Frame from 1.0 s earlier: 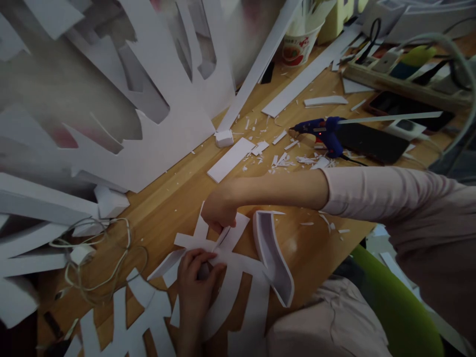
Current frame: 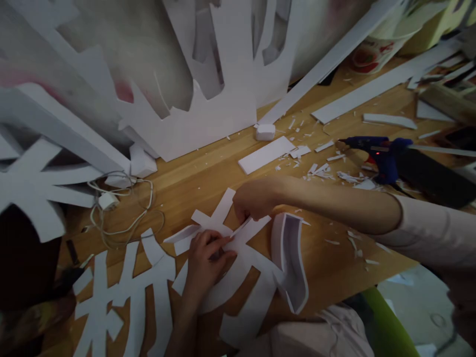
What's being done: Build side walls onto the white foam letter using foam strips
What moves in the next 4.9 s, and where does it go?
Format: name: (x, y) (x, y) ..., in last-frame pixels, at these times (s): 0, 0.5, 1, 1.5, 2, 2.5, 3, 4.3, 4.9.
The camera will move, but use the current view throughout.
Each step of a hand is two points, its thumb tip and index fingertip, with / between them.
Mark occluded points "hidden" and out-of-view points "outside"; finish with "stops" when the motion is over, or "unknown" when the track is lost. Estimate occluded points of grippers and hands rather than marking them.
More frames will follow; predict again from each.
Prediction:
short white foam strip: (241, 229) (240, 228) (240, 224) (245, 224) (240, 230) (240, 228) (237, 228) (246, 228) (252, 234)
left hand: (234, 247)/(234, 237) (235, 249)/(229, 241) (235, 250)/(230, 250) (238, 255)/(209, 217) (247, 242)/(214, 214) (245, 239)/(216, 212) (238, 233)/(215, 212) (260, 237)/(235, 215) (261, 238)/(234, 218)
right hand: (256, 214)/(247, 228) (258, 216)/(255, 230) (259, 208)/(245, 224) (257, 213)/(251, 221) (243, 228)/(244, 228) (237, 229)/(248, 230) (234, 222)/(245, 231) (264, 232)/(233, 216) (270, 210)/(255, 220)

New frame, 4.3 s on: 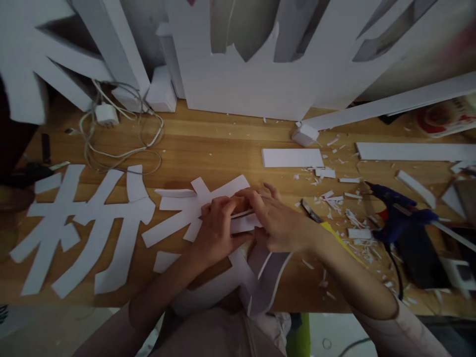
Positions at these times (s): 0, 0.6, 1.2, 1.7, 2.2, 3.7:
short white foam strip: (242, 216) (246, 224) (246, 214) (247, 217) (247, 221) (251, 195)
left hand: (250, 230)/(240, 200) (251, 231)/(239, 202) (246, 227)/(237, 202) (245, 227)/(238, 221) (247, 228)/(241, 218) (255, 206)/(244, 194)
right hand: (258, 228)/(236, 199) (274, 211)/(254, 213) unknown

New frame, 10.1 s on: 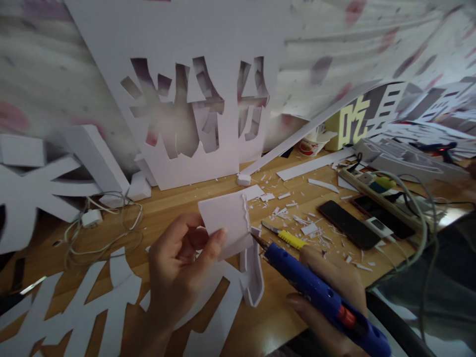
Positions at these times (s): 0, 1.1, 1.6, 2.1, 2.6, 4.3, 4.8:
short white foam strip: (225, 224) (222, 221) (217, 220) (211, 218) (211, 218) (214, 211) (219, 218)
blue hot glue gun: (324, 297) hidden hidden (322, 305) (319, 300) (322, 220) (322, 220)
left hand: (223, 231)/(218, 227) (221, 229)/(213, 224) (217, 227)/(210, 221) (211, 225)/(202, 220) (208, 221)/(199, 222) (208, 211)/(207, 209) (211, 220)/(218, 218)

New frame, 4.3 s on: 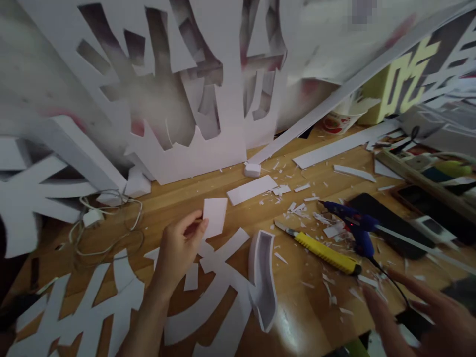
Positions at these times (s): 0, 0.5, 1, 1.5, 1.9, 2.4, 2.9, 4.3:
short white foam strip: (214, 216) (222, 222) (226, 225) (227, 226) (230, 227) stops
left hand: (206, 218)/(206, 213) (212, 225)/(221, 221) (218, 228)/(225, 224) (219, 229)/(226, 225) (224, 229)/(232, 223) (227, 231)/(234, 226) (224, 239)/(229, 231) (232, 246)/(228, 233)

